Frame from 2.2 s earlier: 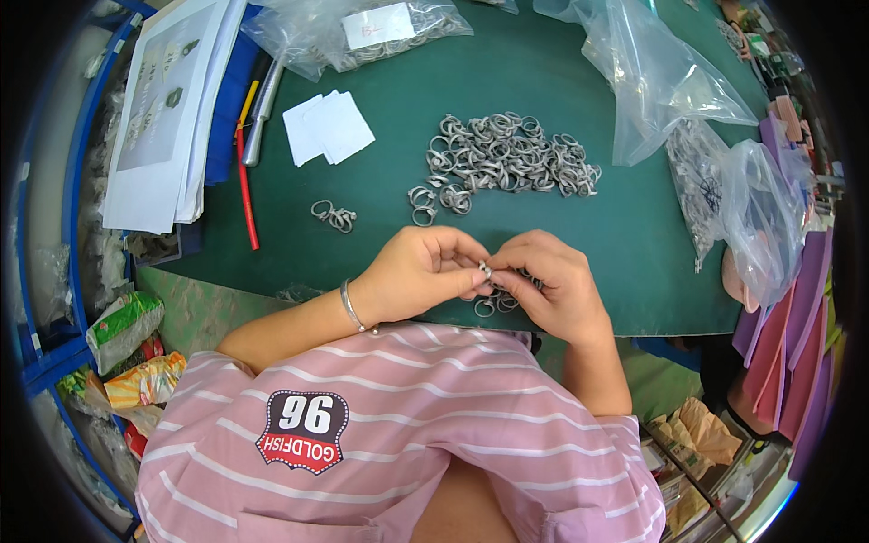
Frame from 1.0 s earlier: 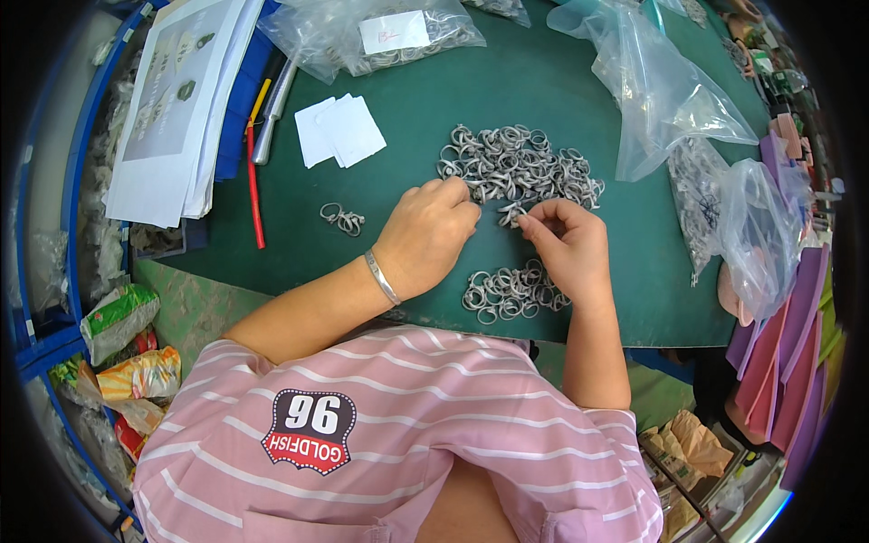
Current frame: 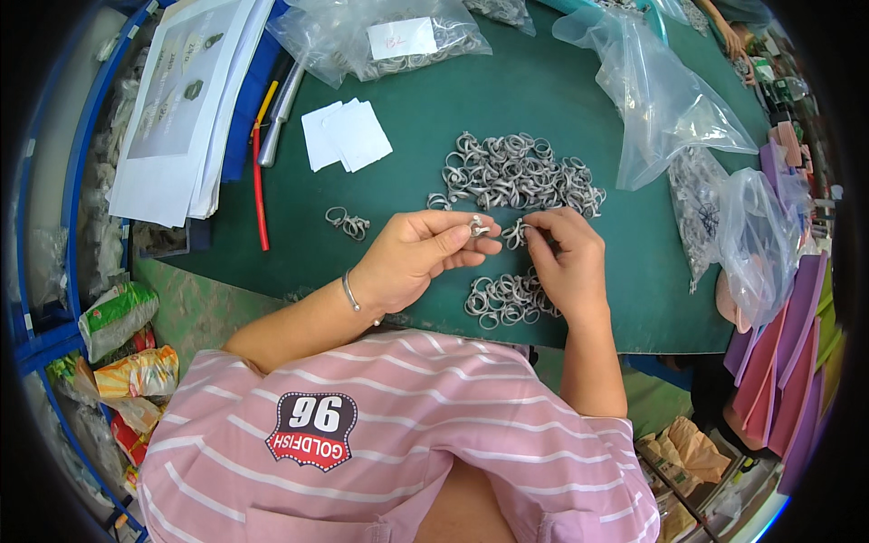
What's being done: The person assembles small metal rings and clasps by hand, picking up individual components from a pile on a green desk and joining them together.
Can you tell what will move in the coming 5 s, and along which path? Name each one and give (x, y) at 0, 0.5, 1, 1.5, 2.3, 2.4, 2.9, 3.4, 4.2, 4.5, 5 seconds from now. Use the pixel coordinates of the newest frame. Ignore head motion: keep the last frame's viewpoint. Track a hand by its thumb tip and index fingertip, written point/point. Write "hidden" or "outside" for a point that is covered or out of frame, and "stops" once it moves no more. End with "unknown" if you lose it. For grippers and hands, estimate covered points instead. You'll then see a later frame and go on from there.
gray metal ring piece with clasp: (478, 228) (478, 232) (479, 236) (498, 243) (487, 253) (491, 254) (491, 261) (487, 266) (483, 265) (484, 267) (478, 277)
bunch of linked gray rings: (515, 233) (523, 239) (516, 240) (513, 247) (504, 259) (504, 256) (501, 260) (506, 274) (507, 265) (503, 271) hidden
left hand: (464, 225)/(488, 223) (459, 216)/(481, 235) (468, 234)/(475, 235) (488, 250)/(495, 239) (475, 252)/(478, 235) (472, 253)/(479, 236) (483, 252)/(481, 245) (486, 257)/(491, 250) (482, 258)/(490, 247) (483, 262)/(492, 253) (467, 273)/(473, 266)
right hand: (534, 229)/(533, 215) (535, 232)/(529, 227) (531, 235)/(526, 228) (520, 261)/(524, 243) (501, 274)/(521, 245) (500, 274)/(514, 247) (504, 270)/(512, 249) (506, 285)/(510, 261) (509, 282)/(516, 259) (505, 291)/(509, 254) (516, 274)/(515, 265)

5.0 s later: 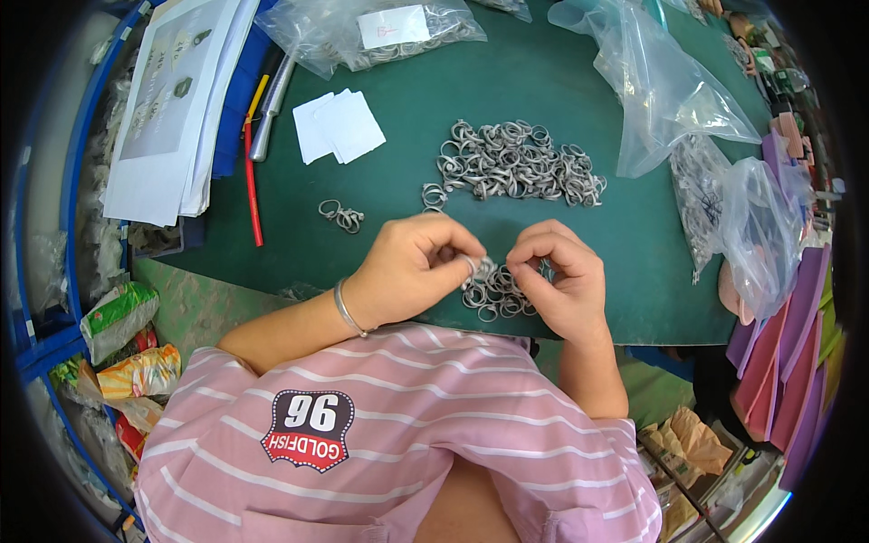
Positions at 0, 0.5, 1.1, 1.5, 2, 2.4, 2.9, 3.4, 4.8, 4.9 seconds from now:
gray metal ring piece with clasp: (475, 269) (442, 283) (430, 286) stops
small gray metal ring: hidden (440, 215) (491, 252) (493, 254) (498, 254) (466, 278) hidden hidden hidden hidden
small gray metal ring: hidden (436, 193) (445, 194) (466, 224) (509, 253) hidden hidden hidden hidden hidden
gray metal ring with ornament: hidden hidden hidden (437, 191) (433, 194) (430, 196) (487, 236) (494, 250) (494, 238) (492, 240)
left hand: (465, 264)/(471, 257) (438, 272)/(433, 262) (441, 210)/(437, 197) (452, 230)/(454, 222) (444, 214)/(446, 210) (433, 195)/(434, 182) (471, 245)/(479, 222) (481, 259)/(487, 235) (476, 242)/(486, 223) (475, 241)/(485, 224)
right hand: (515, 264)/(514, 256) (453, 218)/(469, 220) (498, 251)/(506, 220) (499, 252)/(500, 233) (499, 255)/(496, 236) (488, 276)/(478, 265) (487, 249)/(487, 240) (496, 255)/(495, 235) (505, 250)/(509, 230) (509, 246)/(507, 232)

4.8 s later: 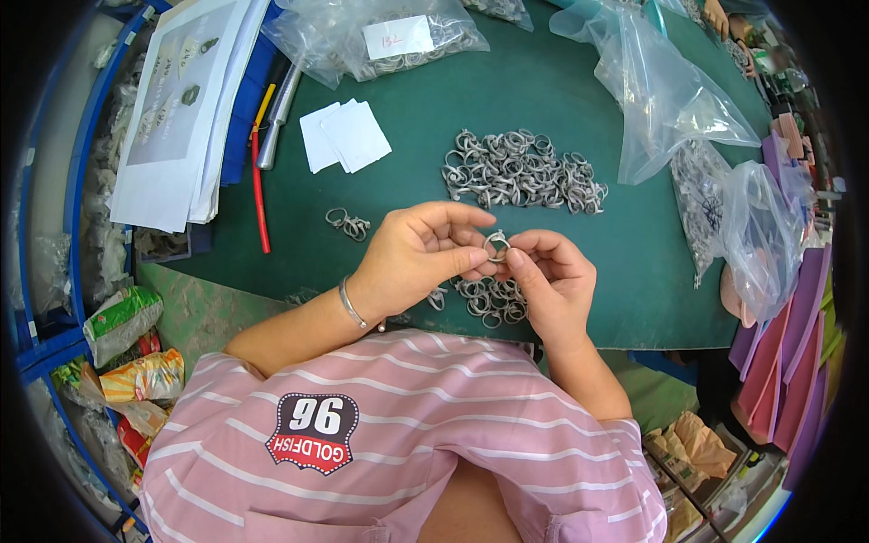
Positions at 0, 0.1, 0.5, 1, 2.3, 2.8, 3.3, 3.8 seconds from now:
gray metal ring with ornament: (497, 246) (495, 248) (497, 247) (495, 265) hidden hidden hidden hidden
tangled gray metal rings: hidden hidden hidden hidden (508, 221) (511, 219) (522, 224) (528, 232)
left hand: (480, 250)/(490, 231) (479, 249)/(489, 232) (479, 254)/(484, 233) (471, 269)/(482, 255) (459, 215)/(451, 216) (466, 242)/(476, 226) (498, 237)/(504, 215) (500, 233)/(512, 208)
right hand: (509, 257)/(512, 237) (512, 253)/(509, 239) (505, 263)/(513, 238) (492, 276)/(502, 255) (514, 231)/(515, 213) (519, 230)/(529, 224) (528, 233)/(535, 230) (541, 229)/(546, 228)

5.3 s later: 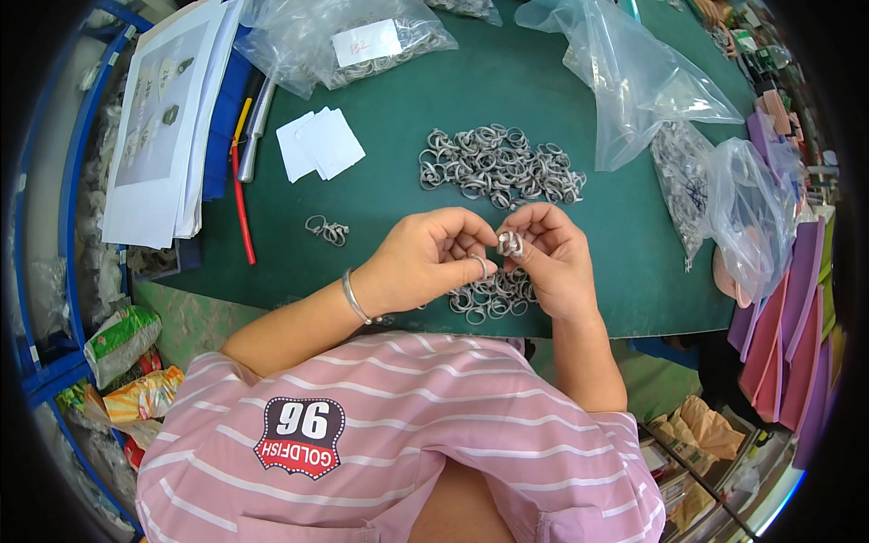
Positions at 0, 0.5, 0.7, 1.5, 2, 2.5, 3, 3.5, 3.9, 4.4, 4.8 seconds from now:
tangled gray metal rings: (511, 244) (524, 239) (514, 245) (476, 228) (492, 245) (493, 251) hidden hidden hidden hidden hidden
linked gray metal rings: (478, 266) (474, 243) (471, 251) (459, 244) (476, 249) (478, 247) (476, 254) hidden hidden hidden hidden
small gray metal ring: hidden hidden hidden hidden hidden hidden (502, 199) (537, 235) (518, 258) hidden hidden
small gray metal ring: hidden hidden hidden hidden hidden hidden hidden (500, 201) (482, 209) (452, 276) hidden
small gray metal ring: hidden hidden hidden hidden hidden hidden hidden hidden (499, 198) (501, 202) (508, 235)
left hand: (483, 263)/(486, 247) (472, 245)/(473, 241) (473, 248)/(473, 245) (460, 243)/(460, 228) (460, 250)/(470, 224) (468, 261)/(471, 217) (457, 255)/(470, 246) (490, 202)/(500, 194) (478, 204)/(482, 197) (446, 266)/(456, 259) (468, 200)/(475, 183)
right hand: (505, 240)/(508, 226) (516, 228)/(518, 220) (506, 233)/(504, 222) (480, 240)/(480, 227) (492, 244)/(501, 236) (498, 251)/(508, 243) (517, 209)/(519, 197) (533, 227)/(537, 221) (519, 250)/(515, 243) (509, 205)/(518, 204) (517, 233)/(519, 226)

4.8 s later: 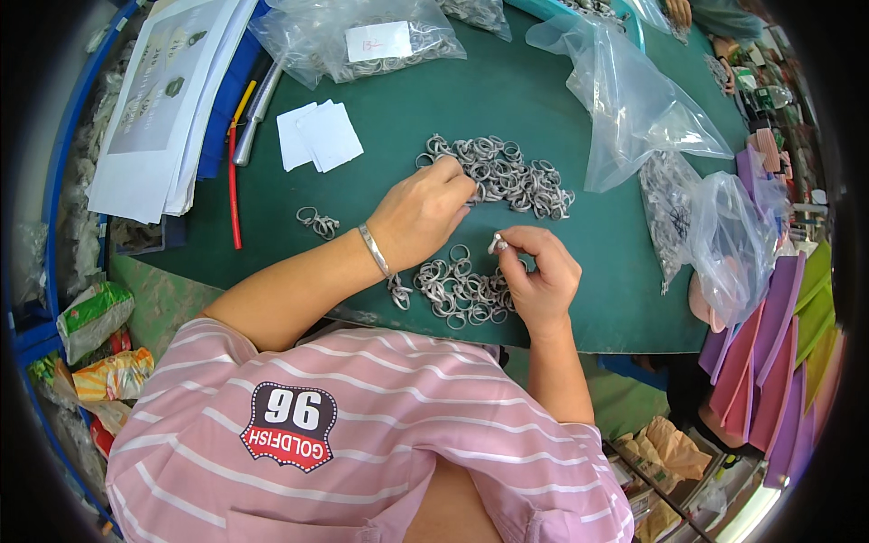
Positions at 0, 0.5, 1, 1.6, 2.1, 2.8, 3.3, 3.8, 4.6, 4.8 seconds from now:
small gray metal ring: (472, 198) (463, 208) (466, 242) (448, 285) hidden hidden hidden hidden hidden hidden
small gray metal ring: hidden hidden hidden hidden (508, 227) (493, 243) (472, 267) hidden hidden hidden
small gray metal ring: hidden hidden hidden hidden (478, 199) (481, 237) (459, 271) hidden hidden hidden
small gray metal ring: hidden hidden hidden hidden hidden hidden (492, 203) (493, 211) (483, 272) hidden
pair of linked gray rings: hidden hidden hidden hidden hidden hidden (444, 203) (453, 196) (443, 222) (449, 227)
left hand: (459, 208)/(469, 192) (458, 203)/(456, 195) (466, 235)/(465, 231) (444, 283)/(447, 273) (462, 214)/(472, 197) (469, 249)/(483, 225) (446, 280)/(459, 260) (448, 205)/(452, 191) (431, 218)/(442, 208) (433, 221)/(451, 212)
right hand: (504, 243)/(508, 237) (527, 231)/(520, 214) (522, 232)/(518, 222) (509, 239)/(513, 227) (517, 227)/(515, 216) (490, 246)/(493, 227) (475, 284)/(475, 281) (502, 224)/(505, 217) (488, 271)/(480, 255) (498, 221)/(500, 208)

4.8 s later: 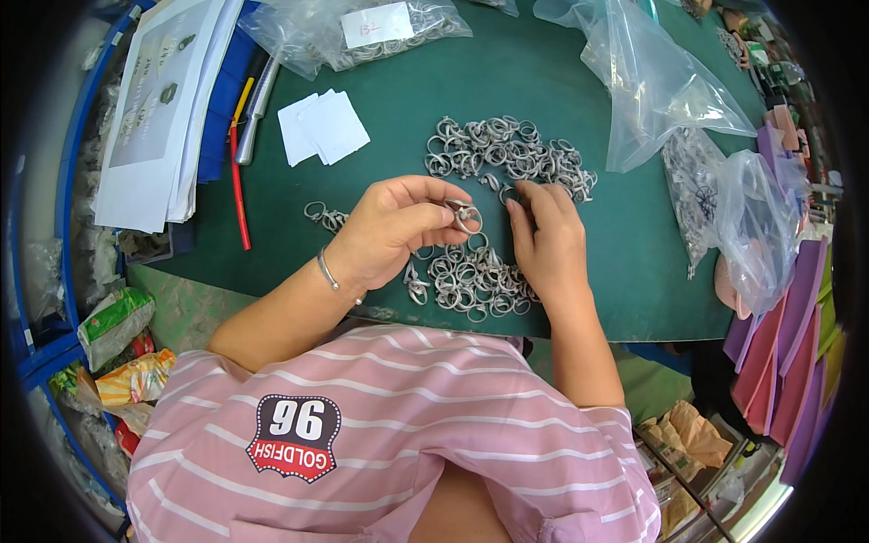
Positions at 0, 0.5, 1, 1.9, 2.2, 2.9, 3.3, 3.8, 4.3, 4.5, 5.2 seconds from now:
pair of linked gray rings: (464, 216) (468, 226) (474, 228) (479, 253) (446, 275) hidden hidden hidden hidden hidden hidden
small gray metal ring: (511, 195) (513, 245) hidden hidden hidden hidden hidden hidden hidden hidden hidden
small gray metal ring: hidden hidden hidden hidden hidden (490, 190) (500, 224) hidden hidden hidden hidden
cluster of gray rings with clasps: hidden hidden hidden hidden hidden (438, 190) (463, 189) (465, 205) (489, 229) (494, 230) (499, 242)
left hand: (447, 210)/(466, 199) (451, 210)/(463, 207) (456, 232)/(457, 220) (462, 262)/(466, 250) (441, 281)/(436, 270) (428, 195)/(431, 180) (444, 197)/(441, 188) (449, 202)/(450, 189) (462, 231)/(469, 210) (467, 241)/(465, 216) (479, 262)/(491, 221)
right hand: (517, 207)/(518, 193) (511, 238)/(507, 228) (473, 245)/(485, 215) (490, 259)/(489, 251) (498, 211)/(497, 203) (499, 207)/(501, 196) (495, 220)/(497, 209) (486, 232)/(490, 213) (499, 233)/(498, 209) (493, 245)/(497, 208) (506, 247)/(521, 217)

